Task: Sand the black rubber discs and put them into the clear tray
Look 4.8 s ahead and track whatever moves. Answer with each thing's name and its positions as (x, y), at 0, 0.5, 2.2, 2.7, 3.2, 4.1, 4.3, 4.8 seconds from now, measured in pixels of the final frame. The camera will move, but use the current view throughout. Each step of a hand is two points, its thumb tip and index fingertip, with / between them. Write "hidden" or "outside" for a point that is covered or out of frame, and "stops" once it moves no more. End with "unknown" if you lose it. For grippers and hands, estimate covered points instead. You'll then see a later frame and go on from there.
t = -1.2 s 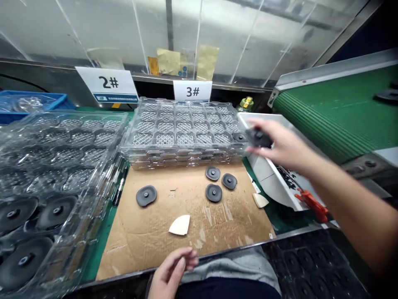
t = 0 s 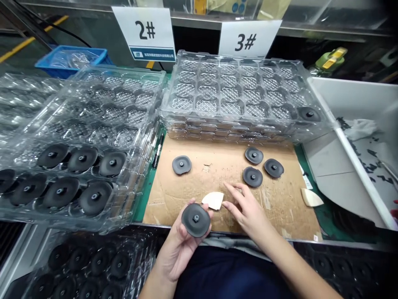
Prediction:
black rubber disc: (196, 219) (189, 218) (241, 245) (238, 250) (234, 254) (232, 263) (232, 265) (239, 283)
cream wedge-shaped sanding pad: (213, 200) (201, 204) (233, 220) (232, 220) (231, 219) (208, 258) (259, 269) (235, 220)
left hand: (184, 223)/(194, 202) (181, 232)/(184, 202) (231, 255)/(231, 215) unknown
right hand: (223, 204)/(220, 187) (208, 219)/(197, 202) (243, 218)/(233, 212) (269, 277)/(241, 267) (261, 236)/(239, 231) outside/(231, 274) (281, 293)/(256, 275) (247, 221)/(234, 210)

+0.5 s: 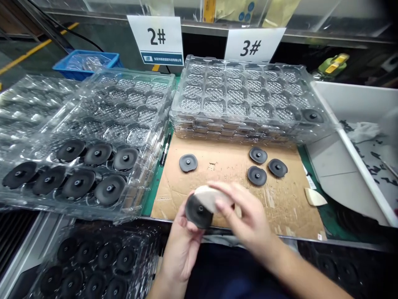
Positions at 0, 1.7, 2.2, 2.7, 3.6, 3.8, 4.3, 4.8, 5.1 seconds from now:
black rubber disc: (199, 211) (250, 233) (247, 238) (244, 242) (242, 249) (242, 250) (249, 265) (254, 263) (242, 247)
cream wedge-shaped sanding pad: (210, 198) (239, 217) (240, 214) (240, 209) (223, 239) (268, 254) (241, 216) (248, 245) (232, 224)
left hand: (193, 222)/(193, 197) (242, 239)/(240, 207) unknown
right hand: (218, 211)/(208, 195) (249, 214)/(239, 208) (278, 256)/(252, 248) (269, 223)/(249, 218) (272, 279)/(245, 249) (289, 272)/(266, 255) (253, 217)/(240, 206) (290, 268)/(259, 264) (266, 233)/(247, 231)

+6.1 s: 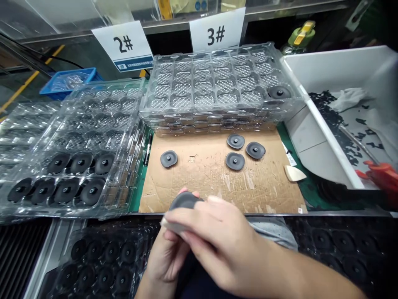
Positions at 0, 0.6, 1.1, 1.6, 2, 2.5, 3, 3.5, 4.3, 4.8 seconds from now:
black rubber disc: (185, 204) (188, 220) (199, 218) (195, 210) (197, 223) (195, 219) (195, 233) (194, 231) (191, 227) (185, 236)
cream wedge-shaped sanding pad: (173, 225) (214, 199) (192, 207) (217, 194) (188, 204) (209, 232) (213, 191) (187, 241) (230, 248) (173, 208)
left hand: (180, 219)/(182, 195) (169, 233)/(188, 197) (189, 225)/(195, 195) (180, 220)/(190, 192) (191, 218)/(195, 195) (191, 227)/(191, 196) (174, 248)/(193, 207) (192, 241)/(206, 211) (181, 240)/(186, 200) (182, 232)/(185, 200)
right hand: (192, 229)/(174, 216) (220, 199)/(209, 193) (224, 215)/(196, 213) (224, 194)/(214, 186) (219, 212)/(205, 192) (223, 231)/(204, 220) (222, 197)/(208, 192) (227, 242)/(200, 237) (238, 249)/(220, 232) (199, 244)/(176, 221)

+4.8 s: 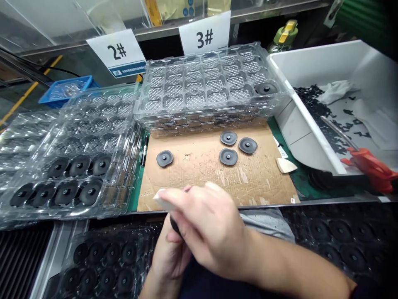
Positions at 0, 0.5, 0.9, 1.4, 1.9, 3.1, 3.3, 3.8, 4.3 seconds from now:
black rubber disc: (177, 226) (180, 223) (183, 221) (200, 210) (194, 231) (213, 229) (181, 215) (63, 174) (31, 186)
cream wedge-shaped sanding pad: (165, 201) (161, 222) (195, 180) stops
right hand: (184, 228)/(164, 209) (187, 211)/(167, 214) (201, 179)/(192, 171) (215, 193)/(208, 189) (203, 237)/(193, 226) (221, 200)/(215, 202) (205, 172)/(193, 174) (194, 165)/(186, 170) (194, 165)/(184, 169)

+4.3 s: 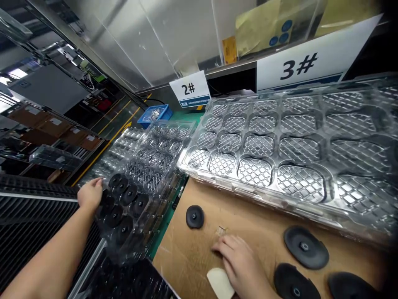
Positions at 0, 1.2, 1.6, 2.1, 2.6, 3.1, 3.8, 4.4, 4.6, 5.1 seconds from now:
black rubber disc: (104, 198) (115, 182) stops
black rubber disc: (195, 216) outside outside outside outside outside outside outside hidden outside
cream wedge-shaped sanding pad: (220, 282) (220, 282) (220, 282) (220, 286) (204, 292) outside outside outside outside hidden
left hand: (111, 177)/(107, 179) outside outside outside outside/(168, 282) outside outside outside unknown
right hand: (227, 255)/(211, 254) outside outside outside/(213, 284) outside/(202, 286) outside unknown

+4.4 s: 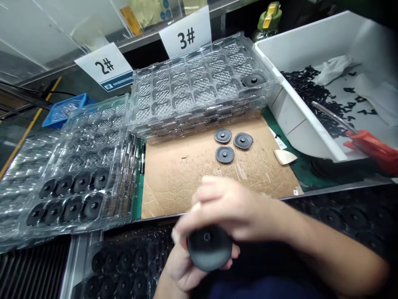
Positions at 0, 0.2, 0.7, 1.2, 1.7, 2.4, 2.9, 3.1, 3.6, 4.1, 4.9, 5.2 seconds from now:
black rubber disc: (208, 244) (202, 243) (188, 222) (179, 208) (159, 213) (170, 214) (177, 227) (174, 223) (186, 224) (189, 231) (174, 215) (167, 224)
cream wedge-shaped sanding pad: (177, 235) (216, 187) (165, 242) (147, 244) (190, 185) (163, 220) (165, 209) (200, 180) (184, 197) (178, 212) (191, 198) (155, 224)
left hand: (188, 215)/(216, 220) (180, 240)/(210, 211) (196, 224)/(200, 205) (177, 227)/(184, 213) (150, 223)/(148, 198) (168, 222)/(169, 200) (171, 226)/(178, 198) (156, 237)/(173, 199) (167, 235)/(186, 201) (177, 240)/(191, 218) (161, 232)/(171, 198) (167, 229)/(167, 203)
right hand: (202, 229)/(182, 237) (219, 186)/(208, 181) (196, 244)/(173, 246) (174, 232)/(152, 232) (192, 188)/(182, 184) (161, 224)/(151, 225) (177, 217)/(165, 219) (202, 179)/(191, 173) (202, 205)/(182, 196) (187, 215)/(172, 221) (192, 202)/(178, 189) (158, 231)/(151, 231)

